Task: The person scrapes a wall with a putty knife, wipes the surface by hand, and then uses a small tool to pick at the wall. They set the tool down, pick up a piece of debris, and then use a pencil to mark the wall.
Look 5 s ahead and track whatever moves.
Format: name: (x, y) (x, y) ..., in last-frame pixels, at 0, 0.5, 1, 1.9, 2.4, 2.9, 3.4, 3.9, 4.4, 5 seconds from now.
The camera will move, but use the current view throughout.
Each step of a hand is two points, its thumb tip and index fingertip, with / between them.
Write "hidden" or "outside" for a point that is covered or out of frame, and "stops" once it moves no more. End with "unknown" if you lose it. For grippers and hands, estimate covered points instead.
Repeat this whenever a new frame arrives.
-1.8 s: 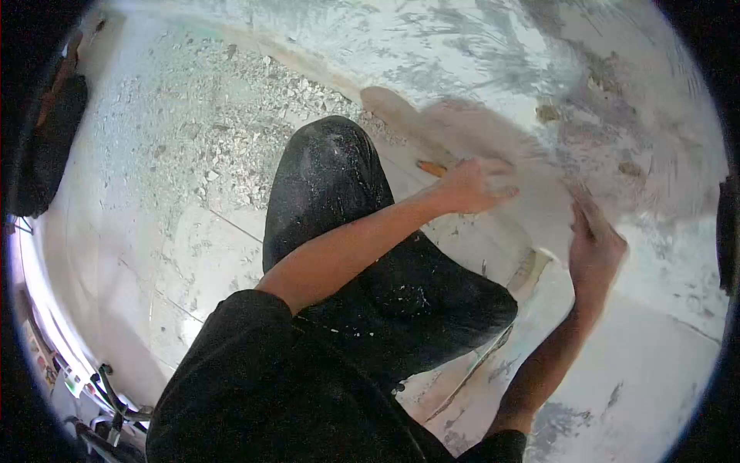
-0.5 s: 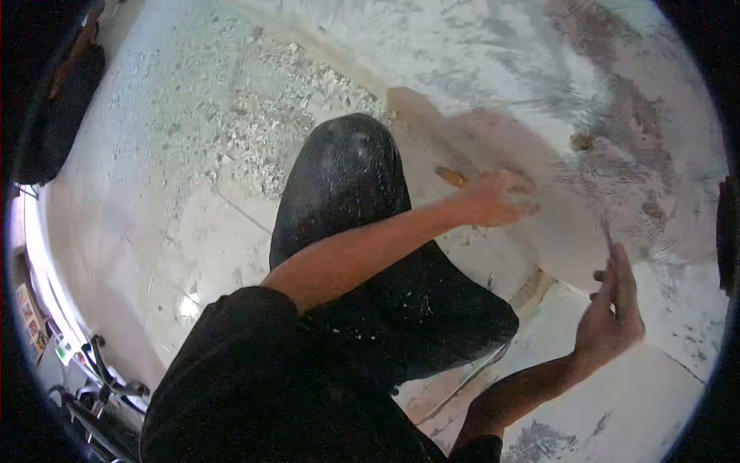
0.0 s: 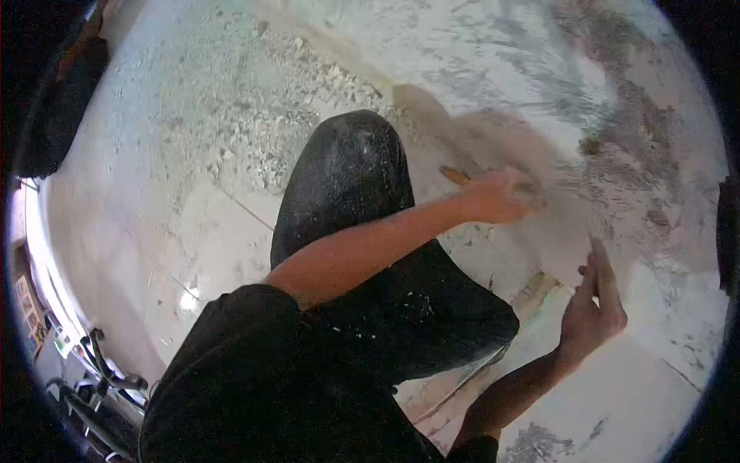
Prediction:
thin metal scraper blade: (593, 243) (601, 244) (604, 247) (597, 253) (600, 251) (604, 257) (596, 244) (604, 240) (593, 231) (610, 246)
left hand: (542, 208)/(533, 189) (547, 196)/(535, 185) (544, 191)/(532, 186) (542, 167)/(542, 194) (539, 166)/(537, 188) (543, 175)/(540, 186) (537, 170)/(539, 175) (540, 169)/(537, 189) stops
right hand: (587, 257)/(590, 239) (603, 261)/(609, 243) (602, 260)/(608, 244) (598, 258)/(602, 242) (599, 262)/(606, 244) (601, 262)/(606, 246) (594, 256)/(599, 242) (602, 261)/(608, 245) (601, 254)/(606, 242) (606, 253)/(611, 241)

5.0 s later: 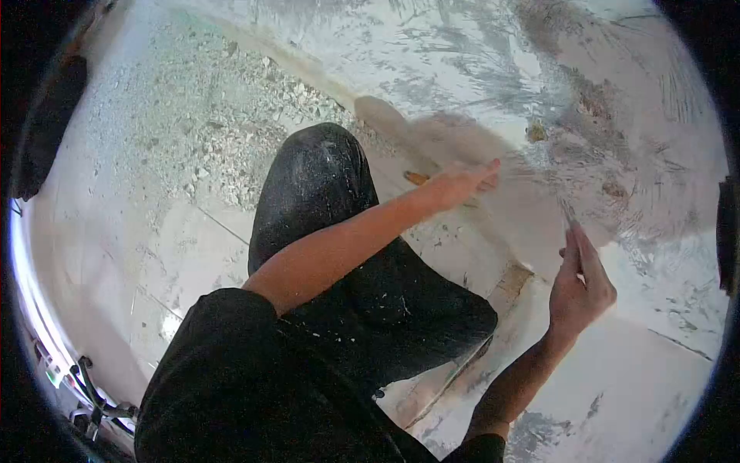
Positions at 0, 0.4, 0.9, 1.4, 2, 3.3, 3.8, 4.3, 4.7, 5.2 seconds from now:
thin metal scraper blade: (571, 223) (555, 222) (557, 231) (563, 224) (554, 226) (561, 219) (555, 224) (534, 210) (560, 222) (560, 217)
right hand: (568, 230)/(572, 219) (559, 233)/(562, 221) (550, 233)/(552, 214) (562, 236)/(566, 224) (560, 224)/(563, 215) (563, 239)/(566, 225) (554, 226)/(556, 216) (541, 222)/(542, 215) (563, 234)/(566, 225) (564, 229)/(568, 218)

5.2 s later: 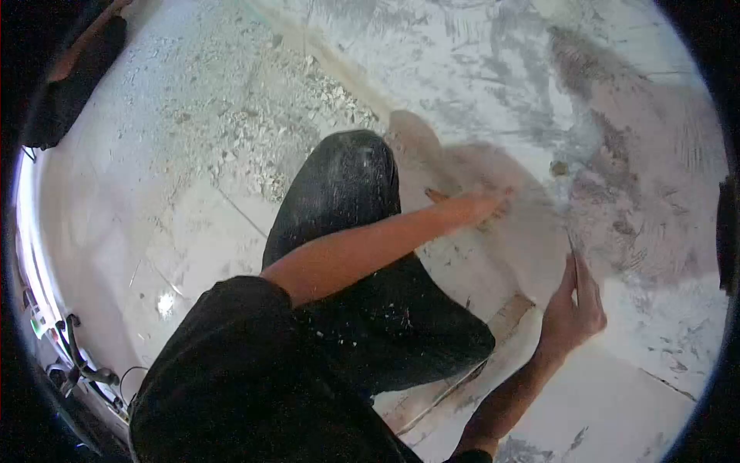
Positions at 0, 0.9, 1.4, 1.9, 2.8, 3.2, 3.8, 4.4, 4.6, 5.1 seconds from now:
thin metal scraper blade: (572, 250) (582, 257) (563, 247) (574, 250) (544, 253) (549, 236) (535, 260) (549, 255) (560, 250) (556, 251)
left hand: (511, 191)/(505, 204) (510, 185)/(508, 204) (505, 186)/(504, 201) (507, 187)/(503, 202) (502, 202)/(501, 207) (499, 202)/(501, 209) (495, 201)/(497, 209) (500, 202)/(499, 210) stops
right hand: (575, 261)/(579, 252) (583, 268)/(587, 258) (553, 250)/(554, 241) (570, 266)/(574, 257) (541, 251)/(544, 241) (550, 255)/(554, 238) (542, 252)/(545, 238) (544, 258)/(550, 240) (552, 251)/(556, 242) (562, 258)/(570, 242)

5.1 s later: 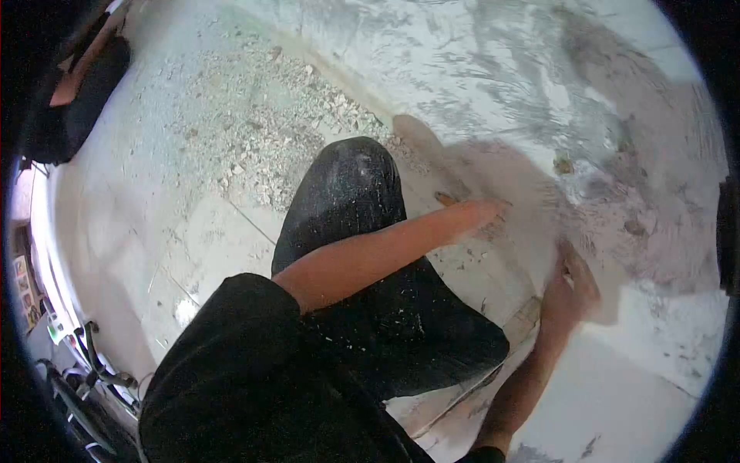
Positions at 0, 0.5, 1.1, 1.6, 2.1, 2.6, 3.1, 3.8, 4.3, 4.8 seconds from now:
thin metal scraper blade: (564, 255) (545, 243) (563, 262) (553, 256) (551, 256) (550, 267) (601, 288) (589, 291) (597, 300) (579, 287)
left hand: (509, 207)/(511, 212) (504, 203)/(508, 211) (503, 198)/(507, 208) (499, 195)/(500, 203) (494, 189)/(494, 197) (489, 186)/(493, 195) (493, 178)/(494, 189) stops
right hand: (570, 262)/(578, 245) (548, 251)/(552, 234) (562, 263)/(565, 252) (554, 253)/(558, 245) (555, 267)/(559, 245) (547, 264)/(550, 258) (601, 296)/(609, 286) (579, 296)/(583, 269) (591, 294)/(598, 281) (574, 300)/(587, 271)

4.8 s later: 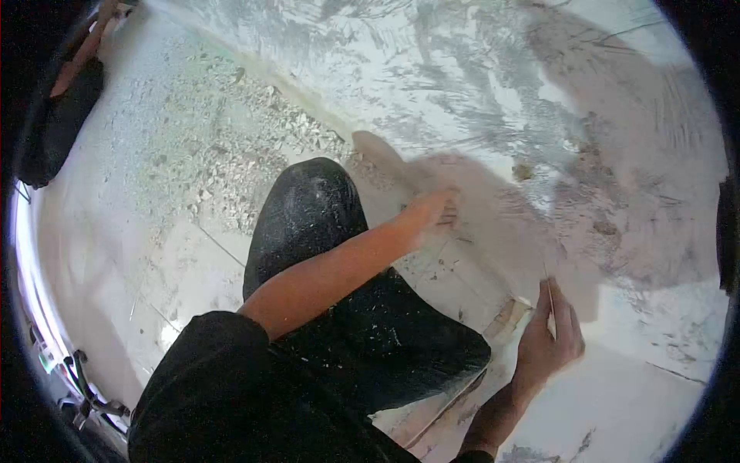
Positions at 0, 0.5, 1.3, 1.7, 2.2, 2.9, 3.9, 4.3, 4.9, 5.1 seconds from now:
thin metal scraper blade: (548, 289) (539, 290) (495, 300) (544, 273) (554, 285) (557, 281) (571, 294) (541, 271) (543, 278) (518, 272)
left hand: (452, 189)/(457, 200) (453, 199)/(458, 200) (490, 276)/(497, 288) (479, 245)/(474, 264) (478, 233)/(476, 252) (469, 213)/(468, 235) (463, 208)/(469, 228) (467, 201)/(472, 220) (461, 204)/(469, 225) (461, 198)/(466, 220)
right hand: (543, 303)/(555, 273) (539, 299)/(544, 275) (501, 308)/(503, 295) (550, 294)/(547, 278) (551, 280)/(551, 271) (561, 279)/(563, 270) (563, 287)/(566, 277) (542, 270)/(543, 262) (527, 270)/(527, 257) (506, 259)/(509, 252)

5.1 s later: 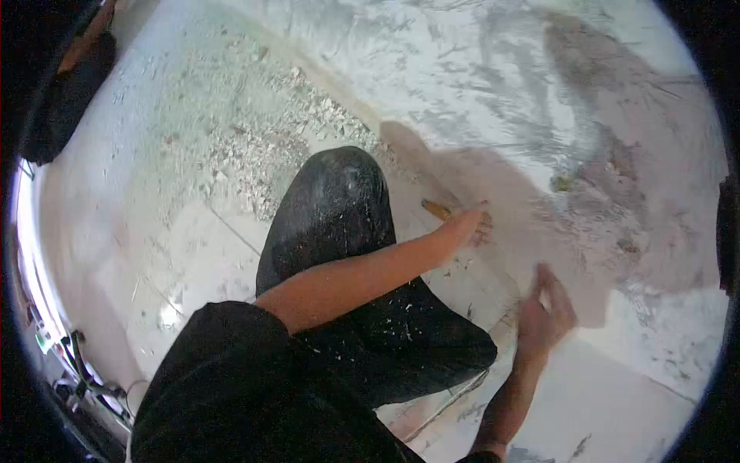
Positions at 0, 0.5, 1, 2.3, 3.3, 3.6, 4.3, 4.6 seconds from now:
thin metal scraper blade: (541, 278) (543, 288) (551, 277) (544, 276) (542, 270) (531, 256) (540, 266) (537, 254)
left hand: (488, 199)/(490, 221) (481, 202)/(485, 218) (475, 212)/(481, 217) (483, 215)/(490, 225) (476, 213)/(482, 224) (483, 203)/(490, 214) (479, 207)/(485, 215) (485, 198)/(491, 209)
right hand: (531, 264)/(534, 258) (539, 281)/(543, 269) (537, 266)/(538, 256) (542, 269)/(545, 267) (542, 267)/(544, 261) (534, 255)/(536, 249) (532, 259)/(534, 255) (539, 260)/(543, 251)

